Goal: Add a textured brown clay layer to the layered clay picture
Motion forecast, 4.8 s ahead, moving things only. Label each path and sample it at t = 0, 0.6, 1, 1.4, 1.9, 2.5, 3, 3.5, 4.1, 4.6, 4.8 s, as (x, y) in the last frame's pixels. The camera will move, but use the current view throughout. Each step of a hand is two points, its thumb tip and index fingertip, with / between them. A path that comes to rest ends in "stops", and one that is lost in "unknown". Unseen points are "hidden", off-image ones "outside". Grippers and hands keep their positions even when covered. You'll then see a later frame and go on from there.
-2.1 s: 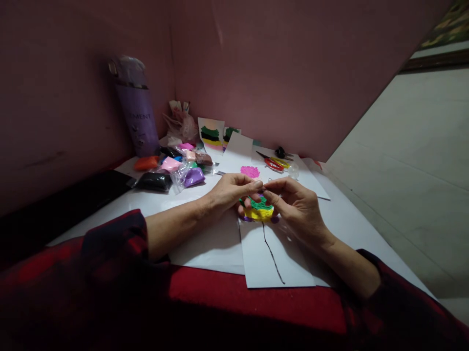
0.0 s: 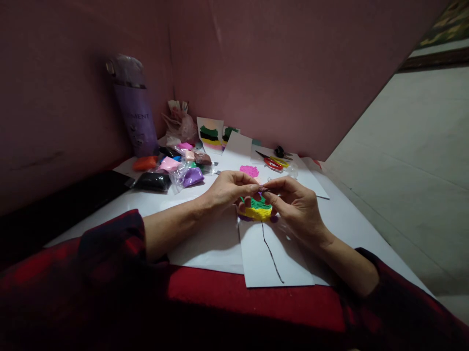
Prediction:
left hand: (264, 187)/(260, 189) (265, 189)/(260, 184) (266, 187)/(259, 189) (266, 185)/(258, 191) (261, 189)/(258, 184) (264, 184)/(259, 184) (268, 183)/(263, 189) (261, 187)/(260, 187) (266, 192)/(263, 188) (264, 197)/(261, 190) (269, 194)/(260, 196)

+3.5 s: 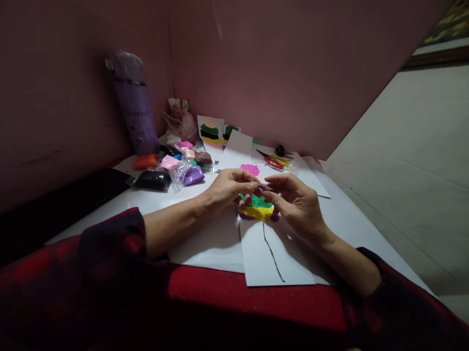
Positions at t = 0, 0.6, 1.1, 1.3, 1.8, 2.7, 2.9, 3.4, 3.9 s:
left hand: (262, 186)/(261, 186) (267, 190)/(264, 186) (265, 196)/(262, 188) (270, 193)/(261, 195) (263, 190)/(259, 189) (264, 194)/(261, 185) (266, 183)/(263, 189) (267, 190)/(262, 191) (265, 193)/(260, 184)
right hand: (263, 192)/(266, 182) (262, 193)/(263, 190) (263, 193)/(264, 187) (262, 195)/(264, 190) (263, 194)/(263, 188) (263, 193)/(265, 189) (264, 193)/(266, 187) (264, 195)/(266, 189) (264, 191)/(265, 191)

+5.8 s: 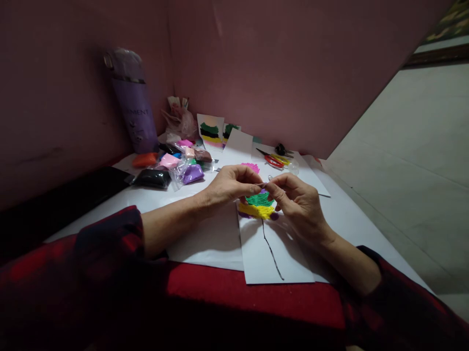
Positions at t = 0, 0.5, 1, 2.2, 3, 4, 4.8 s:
right hand: (266, 185)/(268, 192) (265, 188)/(267, 188) (262, 191)/(267, 175) (262, 190)/(263, 183) (265, 188)/(266, 185) (267, 184)/(268, 194) (265, 190)/(264, 189)

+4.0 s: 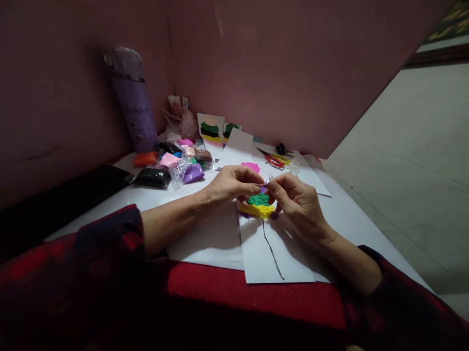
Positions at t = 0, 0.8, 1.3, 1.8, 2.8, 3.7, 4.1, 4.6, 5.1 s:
left hand: (265, 190)/(262, 184) (271, 182)/(262, 183) (278, 181)/(259, 199) (272, 190)/(264, 182) (270, 187)/(263, 183) (267, 185)/(262, 183) (266, 184)/(263, 182) (269, 185)/(265, 183) (263, 183)/(262, 184)
right hand: (267, 183)/(269, 193) (266, 189)/(265, 189) (262, 191)/(263, 187) (265, 187)/(271, 188) (268, 183)/(269, 187) (262, 189)/(269, 170) (268, 184)/(267, 185) (266, 187)/(265, 185) (268, 182)/(267, 187)

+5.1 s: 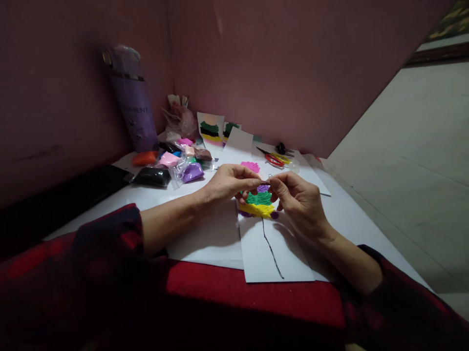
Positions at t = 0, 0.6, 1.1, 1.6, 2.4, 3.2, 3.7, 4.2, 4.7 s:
left hand: (263, 182)/(261, 183) (267, 176)/(257, 189) (267, 176)/(261, 188) (262, 185)/(260, 182) (267, 178)/(259, 185) (262, 184)/(260, 180) (268, 178)/(262, 189) (267, 182)/(258, 192) (261, 186)/(260, 185)
right hand: (268, 181)/(267, 186) (266, 184)/(267, 181) (267, 183)/(270, 185) (269, 182)/(270, 188) (261, 189)/(266, 175) (268, 182)/(270, 188) (267, 183)/(268, 186) (262, 189)/(263, 184) (265, 187)/(266, 187)

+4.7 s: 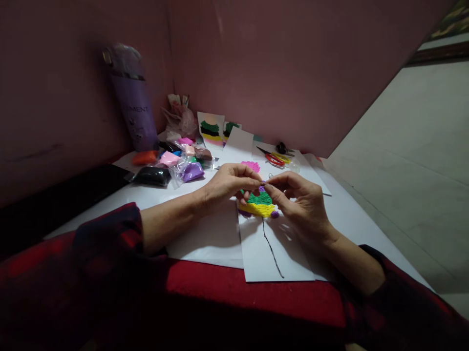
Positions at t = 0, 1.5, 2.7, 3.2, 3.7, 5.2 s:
left hand: (261, 185)/(261, 184) (262, 185)/(260, 187) (271, 178)/(261, 188) (269, 186)/(261, 186) stops

